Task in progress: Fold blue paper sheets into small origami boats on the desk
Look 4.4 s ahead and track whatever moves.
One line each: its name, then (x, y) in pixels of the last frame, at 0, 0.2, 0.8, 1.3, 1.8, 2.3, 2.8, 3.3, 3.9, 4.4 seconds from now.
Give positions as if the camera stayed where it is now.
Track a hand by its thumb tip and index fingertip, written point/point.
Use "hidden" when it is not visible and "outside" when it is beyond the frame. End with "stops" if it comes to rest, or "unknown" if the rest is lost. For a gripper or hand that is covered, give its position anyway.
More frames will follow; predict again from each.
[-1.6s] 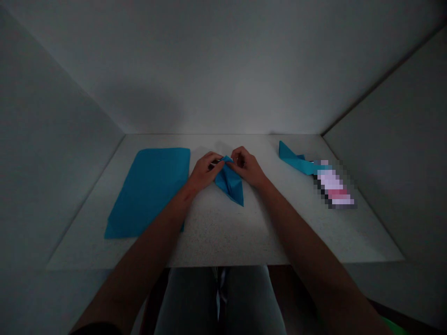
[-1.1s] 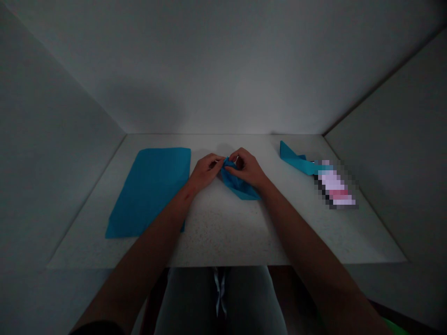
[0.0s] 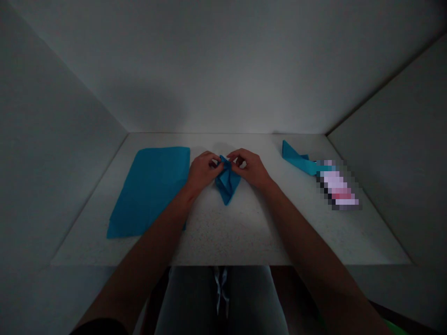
blue origami paper sheet: (227, 181) (227, 178) (229, 174) (230, 166) (234, 167) (236, 169) (231, 169) (232, 153) (220, 143) (215, 144)
left hand: (224, 163)/(221, 162) (221, 157)/(220, 160) (228, 160)/(221, 154) (224, 160)/(223, 158) (223, 160)/(224, 158) (228, 155)/(230, 162) (220, 151)/(220, 160) (198, 139)/(202, 149) (186, 138)/(193, 145) (171, 134)/(169, 149)
right hand: (231, 166)/(227, 159) (231, 170)/(226, 158) (235, 161)/(235, 160) (239, 157)/(245, 155) (241, 150)/(247, 141) (231, 160)/(237, 154) (246, 148)/(248, 154) (274, 135)/(269, 141) (239, 149)/(240, 148) (265, 136)/(264, 143)

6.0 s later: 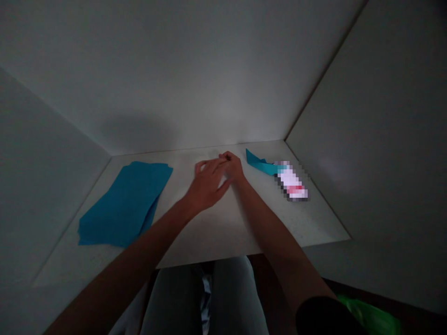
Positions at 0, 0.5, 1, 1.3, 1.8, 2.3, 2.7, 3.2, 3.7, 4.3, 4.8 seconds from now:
blue origami paper sheet: (261, 165) (266, 176) (224, 149) (200, 170) (199, 179) (193, 183) (194, 180) (192, 176) (196, 174) (202, 180) (197, 166)
left hand: (226, 179)/(230, 164) (258, 172)/(259, 165) (217, 159)/(224, 159) (193, 175)/(201, 174) (192, 170)/(193, 168) (190, 169)/(188, 170) (181, 163)/(181, 169) (172, 157)/(175, 167) (191, 166)/(192, 169) (201, 181)/(201, 179) (186, 164)/(185, 167)
right hand: (221, 155)/(219, 163) (221, 154)/(227, 156) unknown

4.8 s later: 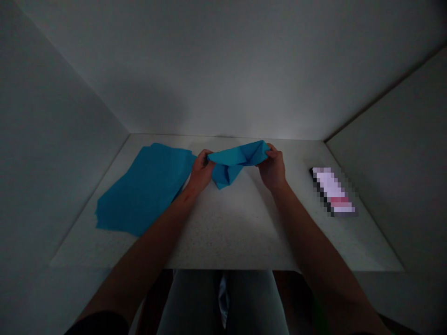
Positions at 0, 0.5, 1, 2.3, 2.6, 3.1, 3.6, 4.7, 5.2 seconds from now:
blue origami paper sheet: (234, 160) (236, 164) (235, 163) (237, 155) (205, 144) (142, 188) (139, 186) (140, 181) (229, 181)
left hand: (219, 155)/(216, 158) (213, 149)/(209, 154) (212, 147)/(211, 153) (195, 142)/(194, 147) (158, 146)/(158, 149) (125, 216)/(97, 217) (166, 204)/(154, 186) (114, 175)/(118, 170) (210, 178)/(202, 169)
right hand: (266, 146)/(264, 156) (268, 142)/(268, 151) (265, 142)/(267, 149) (285, 139)/(287, 143) (277, 141)/(280, 144) unknown

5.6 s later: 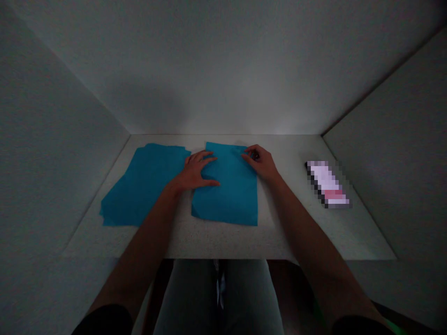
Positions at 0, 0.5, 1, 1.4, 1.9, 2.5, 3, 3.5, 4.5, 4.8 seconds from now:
blue origami paper sheet: (227, 184) (231, 178) (230, 165) (230, 174) (231, 176) (230, 152) (233, 160) (229, 165) (228, 174) (229, 174)
left hand: (220, 181)/(218, 157) (219, 187)/(217, 159) (206, 151)/(209, 149) (219, 170)/(213, 149) (223, 180)/(221, 158) (205, 155)/(205, 155) (210, 151)/(199, 143) (208, 149)/(203, 153) (222, 179)/(222, 170) (221, 179)/(219, 165)
right hand: (241, 153)/(244, 151) (242, 183)/(238, 162) (252, 161)/(254, 151) (247, 170)/(250, 163) (244, 167)/(244, 151) (256, 159)/(258, 157) (250, 157)/(249, 154) (249, 155)/(248, 152) (243, 178)/(241, 176) (236, 176)/(236, 159)

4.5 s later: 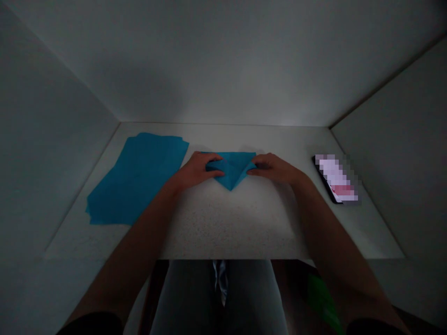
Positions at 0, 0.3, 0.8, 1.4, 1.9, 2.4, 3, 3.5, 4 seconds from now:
blue origami paper sheet: (231, 168) (231, 169) (232, 171) (232, 171) (232, 172) (232, 173) (232, 175) (230, 171) (236, 156)
left hand: (224, 174)/(224, 164) (223, 173)/(220, 159) (222, 172)/(217, 155) (222, 172)/(217, 151) (221, 170)/(218, 161) (222, 172)/(217, 167) (214, 167)/(208, 158) (212, 157)/(208, 151) (215, 160)/(208, 161)
right hand: (248, 173)/(245, 171) (239, 170)/(238, 152) (238, 177)/(242, 152) (238, 177)/(243, 154) (239, 177)/(241, 154) (244, 171)/(244, 168) (246, 177)/(249, 159) (249, 170)/(250, 160) (259, 150)/(263, 146)

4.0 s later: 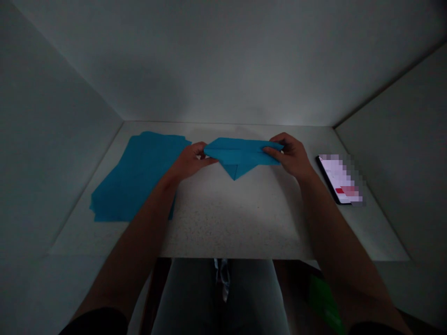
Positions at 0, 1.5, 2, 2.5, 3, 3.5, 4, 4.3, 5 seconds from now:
blue origami paper sheet: (239, 155) (249, 151) (242, 150) (239, 149) (234, 165) (234, 166) (235, 170) (235, 174) (231, 160)
left hand: (218, 159)/(210, 160) (231, 158)/(233, 154) (224, 149)/(223, 145) (224, 156)/(227, 158) (227, 169)/(224, 148) (224, 165)/(220, 164) (221, 174)/(213, 153) (219, 166)/(215, 156) (207, 151)/(214, 150)
right hand: (262, 149)/(266, 145) (259, 155)/(263, 140) (268, 144)/(274, 122) (252, 160)/(249, 143) (251, 169)/(241, 156) (249, 170)/(246, 160) (251, 175)/(255, 164) (254, 166)/(256, 165) (255, 174)/(250, 165)

